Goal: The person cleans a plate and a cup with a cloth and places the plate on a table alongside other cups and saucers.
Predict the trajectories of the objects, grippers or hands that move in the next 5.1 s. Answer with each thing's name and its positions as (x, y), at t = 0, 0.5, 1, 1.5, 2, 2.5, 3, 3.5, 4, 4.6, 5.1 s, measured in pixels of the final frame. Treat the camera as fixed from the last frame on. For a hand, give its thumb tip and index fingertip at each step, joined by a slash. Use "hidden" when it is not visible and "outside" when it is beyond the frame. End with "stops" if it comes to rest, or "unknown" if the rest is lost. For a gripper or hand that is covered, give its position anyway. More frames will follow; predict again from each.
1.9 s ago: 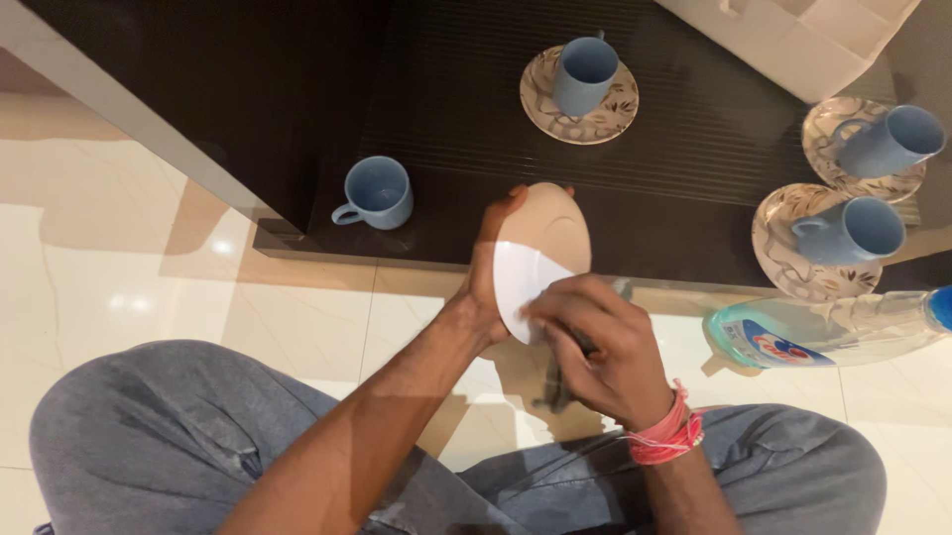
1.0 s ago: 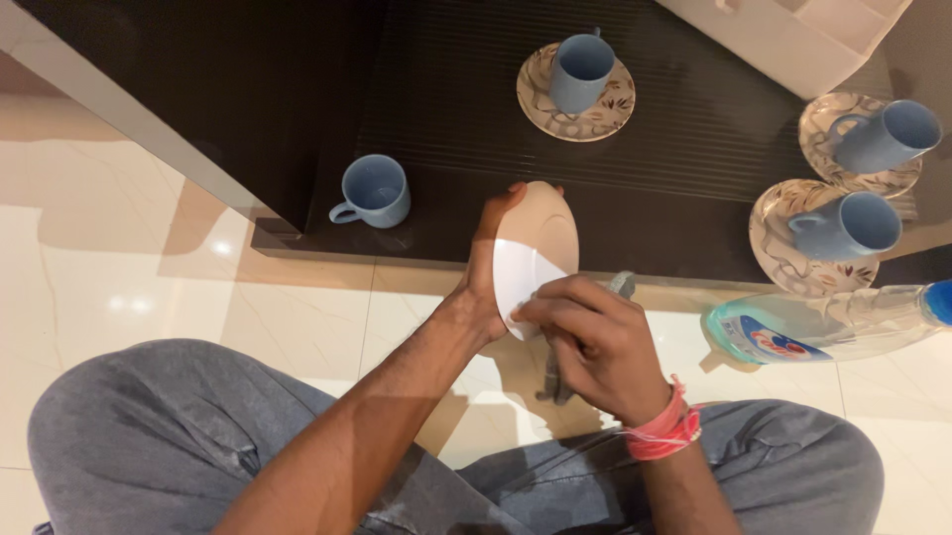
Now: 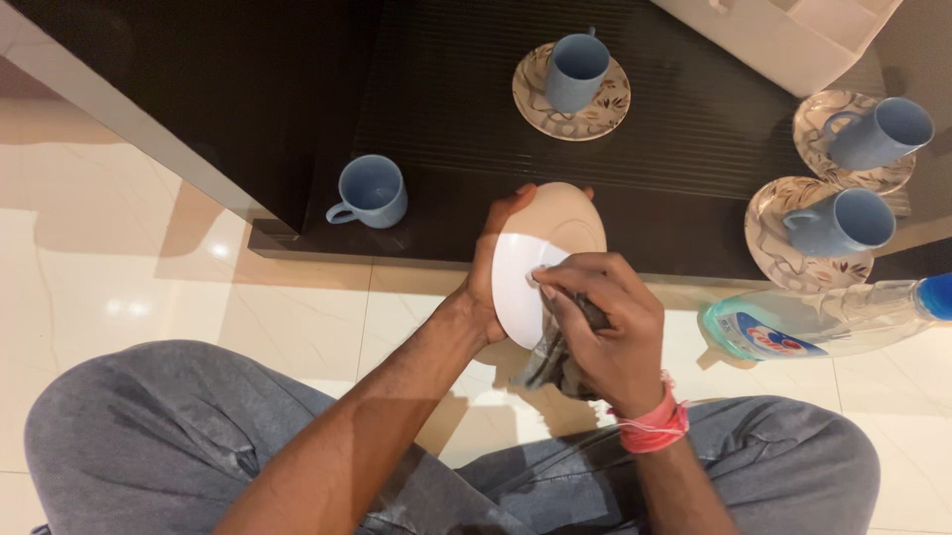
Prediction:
white saucer with leaf pattern: (547, 260) (554, 278) (538, 261) (543, 264) (532, 253) (570, 253) (573, 278) (560, 259) (537, 231) (532, 230) (527, 225)
grey checked cloth: (559, 351) (576, 340) (584, 388) (564, 359) (584, 378) (608, 349) (628, 358) (637, 357) (653, 302) (695, 291) (624, 324)
left hand: (520, 186)/(590, 198) (548, 206)/(606, 218) (516, 188)/(579, 196) (523, 190)/(587, 204) (489, 169)/(544, 182) (485, 170)/(554, 204) (512, 182)/(602, 219) (483, 173)/(587, 203) (475, 160)/(562, 171) (475, 163)/(551, 168) (469, 159)/(546, 166)
right hand: (553, 292)/(547, 274) (585, 262)/(585, 242) (565, 310)/(544, 297) (555, 294)/(550, 275) (569, 305)/(563, 286) (641, 262)/(656, 240) (656, 259)/(665, 243) (647, 268)/(655, 248) (722, 246)/(724, 230) (625, 372)/(602, 316) (673, 306)/(667, 300)

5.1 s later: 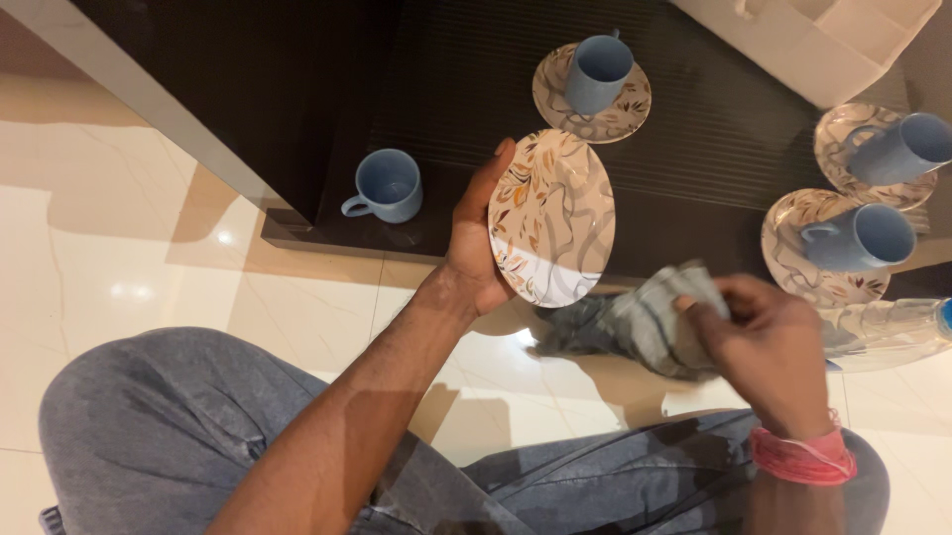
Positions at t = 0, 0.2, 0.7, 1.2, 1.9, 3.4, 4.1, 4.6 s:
white saucer with leaf pattern: (552, 218) (554, 220) (563, 221) (573, 226) (587, 242) (597, 290) (584, 311) (594, 278)
grey checked cloth: (643, 322) (658, 341) (665, 320) (567, 338) (578, 327) (610, 332) (597, 349) (576, 307)
left hand: (497, 148)/(574, 157) (505, 150)/(576, 160) (519, 151)/(587, 159) (540, 163)/(599, 165) (573, 195)/(628, 201) (600, 229)/(647, 244) (606, 237)/(646, 264) (580, 207)/(617, 253)
right hand: (694, 307)/(688, 300) (748, 271)/(744, 270) (735, 291)/(718, 291) (596, 276)/(617, 267) (598, 281)/(615, 255) (657, 260)/(677, 251) (619, 272)/(634, 252) (568, 299)/(568, 268)

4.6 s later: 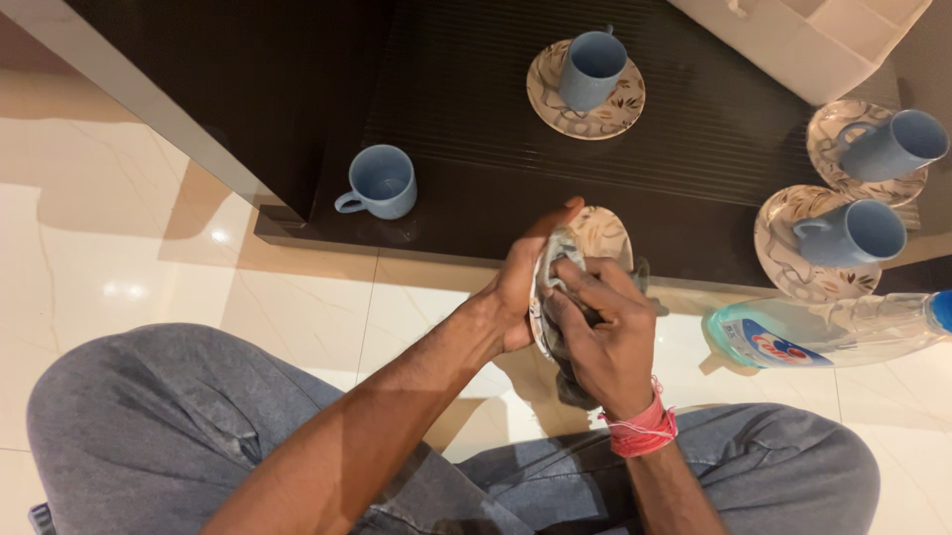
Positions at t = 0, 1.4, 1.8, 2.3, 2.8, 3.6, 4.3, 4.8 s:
white saucer with leaf pattern: (583, 276) (575, 269) (584, 278) (579, 270) (574, 263) (554, 217) (559, 224) (536, 216)
grey checked cloth: (565, 305) (559, 278) (575, 285) (600, 319) (593, 294) (569, 393) (579, 332) (547, 352)
left hand: (569, 206)/(605, 251) (541, 199)/(595, 230) (529, 189)/(612, 230) (565, 204)/(617, 222) (565, 206)/(614, 206) (519, 173)/(581, 169) (525, 179)/(582, 179) (495, 166)/(551, 164)
right hand: (557, 297)/(557, 266) (577, 299)/(560, 250) (584, 281)/(575, 222) (632, 272)/(641, 210) (618, 272)/(627, 202) (583, 303)/(589, 292) (603, 282)/(601, 236) (562, 312)/(551, 268)

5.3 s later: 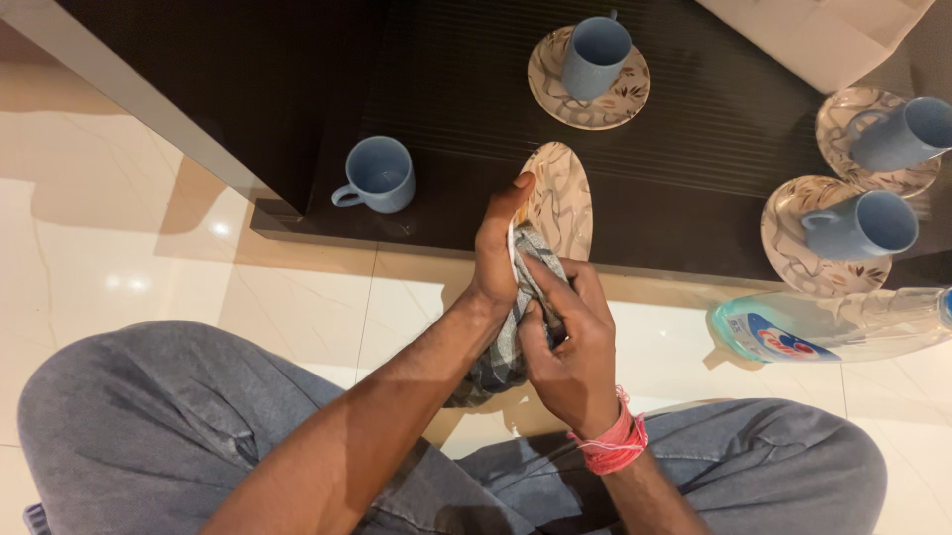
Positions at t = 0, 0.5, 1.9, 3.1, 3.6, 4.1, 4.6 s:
white saucer with leaf pattern: (553, 215) (578, 206) (586, 269) (566, 253) (572, 263) (561, 251) (564, 248)
grey checked cloth: (509, 330) (524, 348) (581, 304) (597, 297) (577, 317) (581, 293) (571, 277)
left hand: (517, 181)/(562, 184) (558, 214)/(579, 177) (571, 215)/(620, 213) (529, 180)/(597, 208) (547, 190)/(604, 211) (524, 173)/(598, 202) (534, 176)/(600, 205)
right hand: (533, 305)/(524, 255) (562, 293)/(574, 228) (587, 301)/(600, 227) (543, 333)/(510, 286) (591, 296)/(595, 222) (559, 326)/(521, 294) (542, 310)/(524, 248)

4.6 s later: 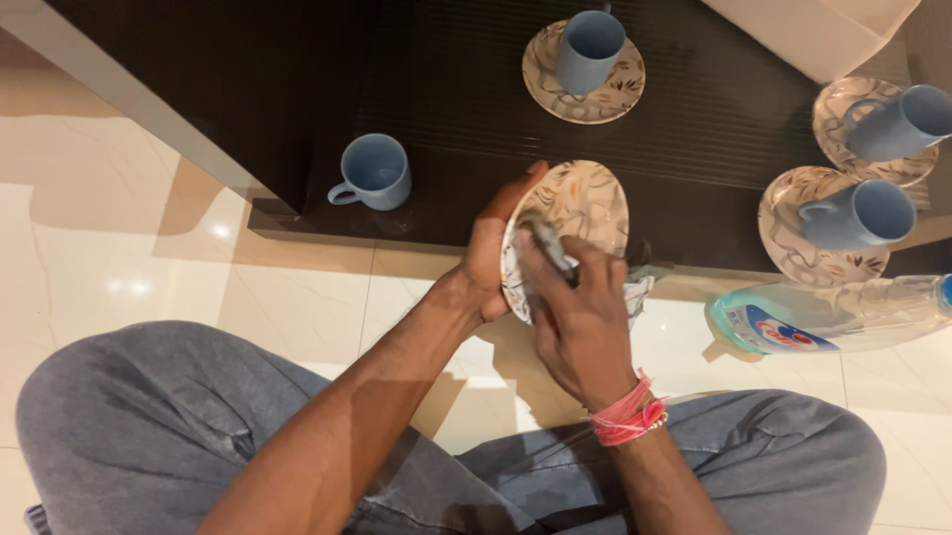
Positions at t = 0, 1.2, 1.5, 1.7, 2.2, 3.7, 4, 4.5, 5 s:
white saucer with leaf pattern: (565, 241) (547, 207) (562, 220) (557, 213) (546, 200) (581, 249) (576, 245) stops
grey checked cloth: (573, 270) (563, 331) (576, 306) (571, 307) (526, 324) (566, 286) (558, 290) (585, 298) (565, 285)
left hand: (533, 166)/(601, 195) (499, 149)/(563, 150) (528, 162)/(590, 169) (515, 154)/(582, 159) (494, 147)/(562, 143) (561, 187)/(606, 205) (547, 186)/(603, 203) (549, 175)/(595, 177) (548, 177)/(604, 198)
right hand: (543, 304)/(524, 241) (585, 295)/(571, 252) (609, 276)/(605, 227) (599, 284)/(592, 234) (550, 318)/(523, 270) (569, 291)/(577, 219) (547, 320)/(518, 261) (609, 276)/(611, 207) (541, 310)/(519, 255)

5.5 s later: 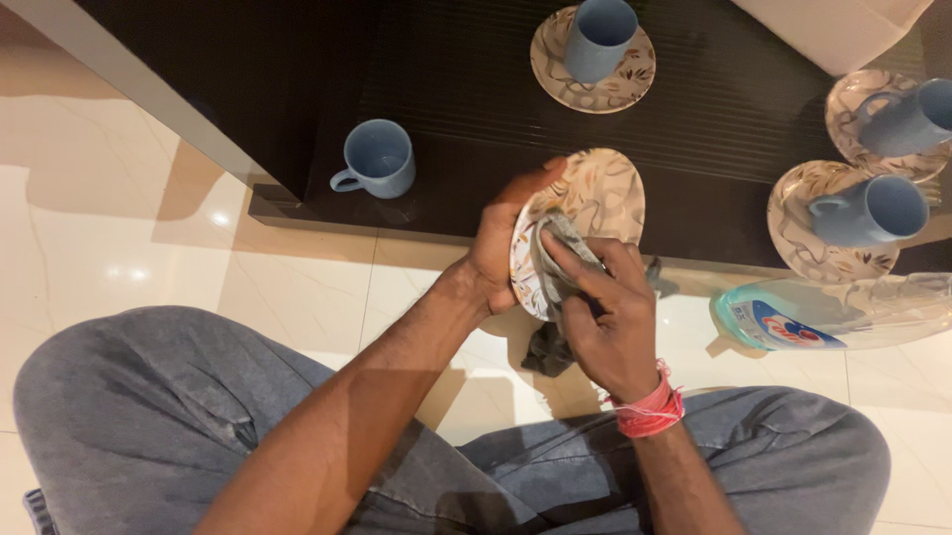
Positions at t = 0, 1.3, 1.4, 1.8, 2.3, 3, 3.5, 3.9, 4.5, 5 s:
white saucer with leaf pattern: (577, 233) (565, 231) (580, 253) (632, 299) (721, 56) outside outside outside outside outside
grey checked cloth: (559, 290) (609, 382) stops
left hand: (552, 161)/(615, 181) (496, 145)/(579, 158) (502, 166)/(581, 163) (453, 202)/(502, 174) unknown
right hand: (578, 301)/(552, 240) (652, 248)/(651, 236) (654, 252)/(654, 249) (788, 264)/(811, 243) outside unknown

